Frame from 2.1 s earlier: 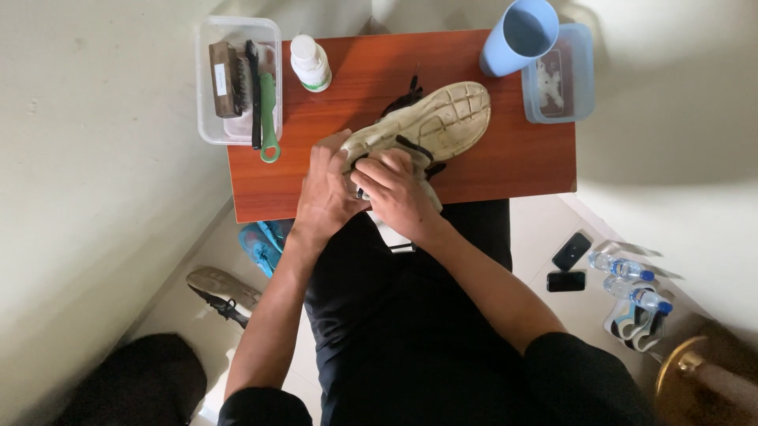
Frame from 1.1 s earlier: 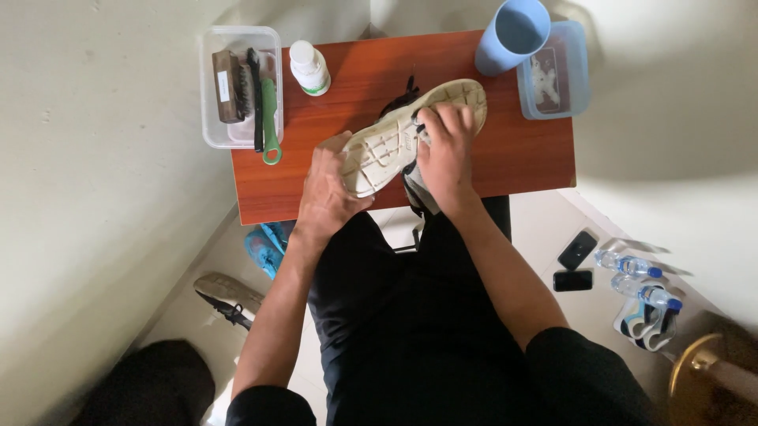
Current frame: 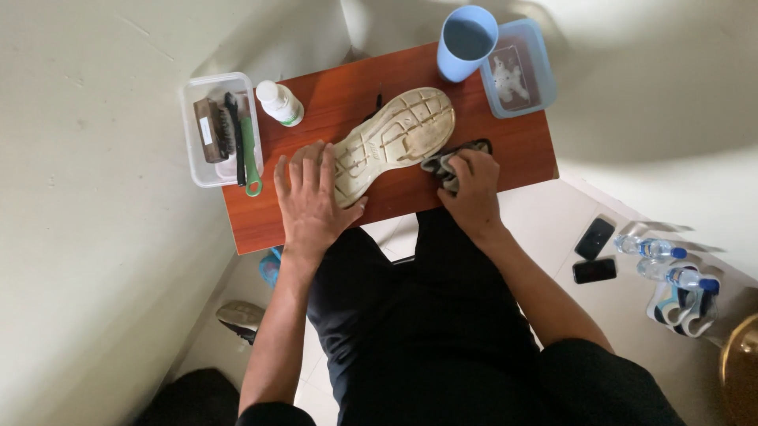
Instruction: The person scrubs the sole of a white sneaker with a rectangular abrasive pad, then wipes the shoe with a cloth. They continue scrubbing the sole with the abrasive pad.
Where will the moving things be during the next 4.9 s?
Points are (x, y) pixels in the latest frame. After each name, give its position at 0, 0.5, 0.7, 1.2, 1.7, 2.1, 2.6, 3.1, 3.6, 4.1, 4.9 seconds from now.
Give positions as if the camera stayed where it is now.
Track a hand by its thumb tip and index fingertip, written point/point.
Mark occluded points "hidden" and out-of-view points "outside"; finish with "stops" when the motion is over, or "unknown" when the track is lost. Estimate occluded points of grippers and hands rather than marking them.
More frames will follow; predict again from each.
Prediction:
grey cloth with black trim: (452, 164) (496, 142) (497, 143) (506, 142) stops
rectangular brown scrubbing brush: (212, 130) (212, 130) (212, 130) (212, 130) (209, 126) (228, 137) (229, 133) (227, 135) (194, 102) (241, 28) (541, 46)
left hand: (361, 204)/(331, 147) (409, 182)/(405, 137) (413, 179)/(412, 137) (366, 165)/(343, 140) (209, 176)/(185, 160) (192, 183)/(177, 166) (192, 183)/(176, 166) (189, 185)/(174, 166) (173, 173)/(156, 148) (217, 121)/(191, 80) (528, 125)/(531, 92)
right hand: (444, 185)/(451, 161) (486, 153)/(508, 135) (474, 157)/(508, 135) (373, 135)/(376, 117) (211, 131)/(195, 133) (208, 132)/(205, 141) (201, 128)/(200, 128) (221, 138)/(199, 142) (178, 113)/(166, 111) (234, 46)/(221, 27) (564, 41)/(573, 17)

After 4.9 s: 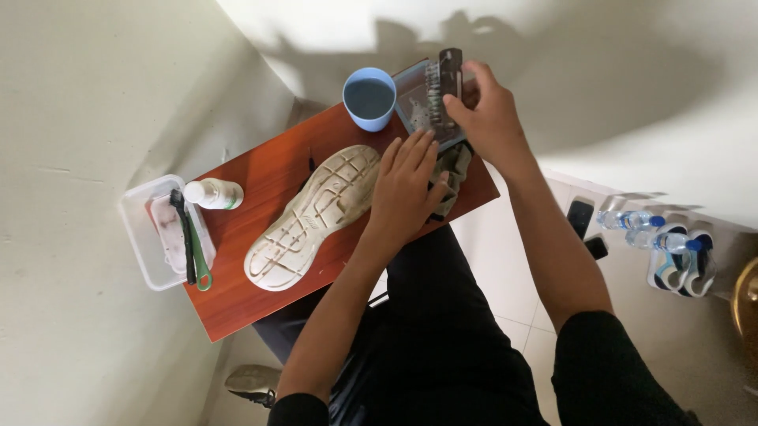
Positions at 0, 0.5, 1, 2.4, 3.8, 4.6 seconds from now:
white-soled sneaker with black laces: (315, 217) (315, 217) (315, 217) (323, 237) stops
rectangular brown scrubbing brush: (445, 88) (421, 108) (461, 85) (334, 253) (353, 276) (345, 265)
left hand: (443, 173)/(437, 143) (444, 175)/(434, 153) (425, 181)/(413, 152) (328, 279)/(304, 245) (333, 278)/(303, 239) (334, 280)/(306, 246)
right hand: (449, 96)/(456, 69) (425, 118)/(432, 99) (480, 86)/(462, 78) (340, 239)/(336, 213) (355, 261)/(356, 232) (351, 247)/(347, 220)

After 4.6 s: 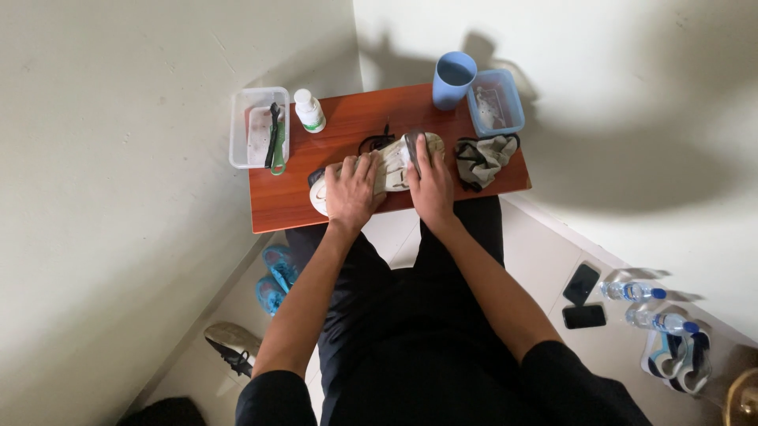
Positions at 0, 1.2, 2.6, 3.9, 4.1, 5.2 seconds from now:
rectangular brown scrubbing brush: (415, 154) (403, 151) (402, 163) (392, 167) (423, 150) (408, 143)
right hand: (411, 164)/(420, 134) (400, 158)/(407, 130) (396, 174)/(404, 146) (391, 178)/(392, 152) (415, 162)/(426, 133) (403, 153)/(413, 125)

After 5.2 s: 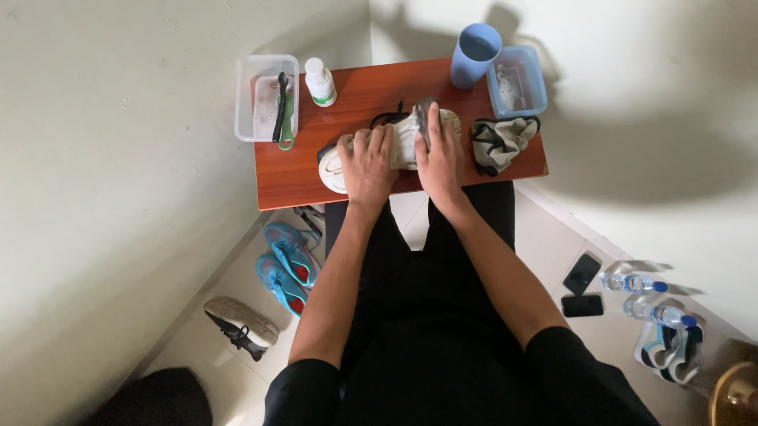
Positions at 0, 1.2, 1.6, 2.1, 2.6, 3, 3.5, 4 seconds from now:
rectangular brown scrubbing brush: (426, 122) (430, 149) (427, 112) (427, 110) (426, 157) (421, 117) (420, 120) (421, 156)
right hand: (420, 133)/(433, 102) (422, 161)/(435, 130) (421, 123)/(434, 88) (421, 121)/(434, 88) (418, 169)/(431, 141) (416, 129)/(428, 97) (416, 131)/(428, 99) (415, 169)/(427, 139)

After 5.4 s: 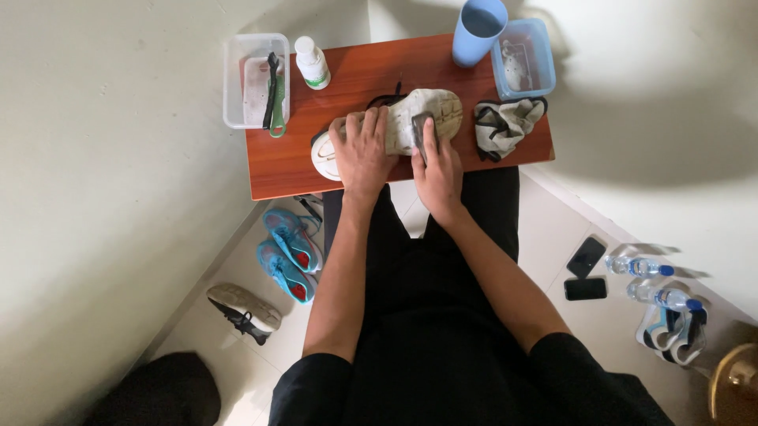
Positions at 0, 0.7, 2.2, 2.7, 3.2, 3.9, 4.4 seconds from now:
rectangular brown scrubbing brush: (423, 135) (422, 121) (421, 110) (421, 145) (417, 116) (406, 125) (405, 99)
right hand: (416, 148)/(428, 117) (417, 135)/(429, 103) (416, 122)/(428, 88) (413, 157)/(425, 126) (410, 132)/(419, 97) (401, 142)/(406, 110) (400, 115)/(410, 78)

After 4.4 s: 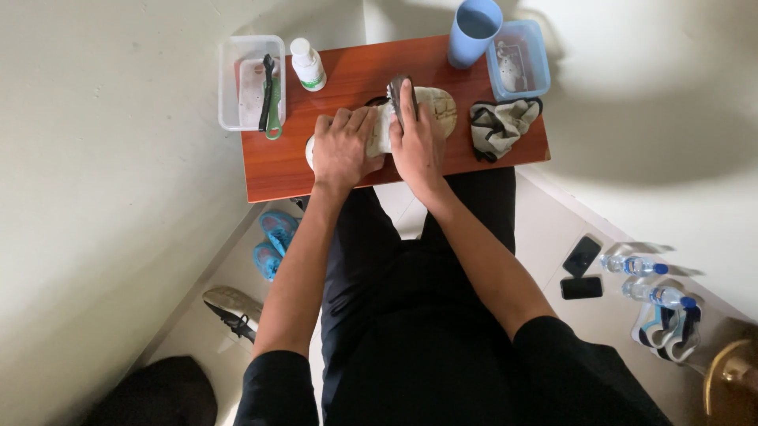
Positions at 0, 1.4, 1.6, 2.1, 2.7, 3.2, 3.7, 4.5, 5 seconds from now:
rectangular brown scrubbing brush: (402, 101) (409, 118) (412, 144) (401, 127) (427, 118) (419, 133) (417, 142) (398, 148) (395, 152)
right hand: (396, 117)/(406, 80) (402, 134)/(413, 99) (402, 156)/(416, 124) (397, 142)/(407, 106) (418, 133)/(433, 98) (410, 146)/(423, 113) (407, 152)/(422, 123) (391, 160)/(401, 131) (389, 164)/(398, 136)

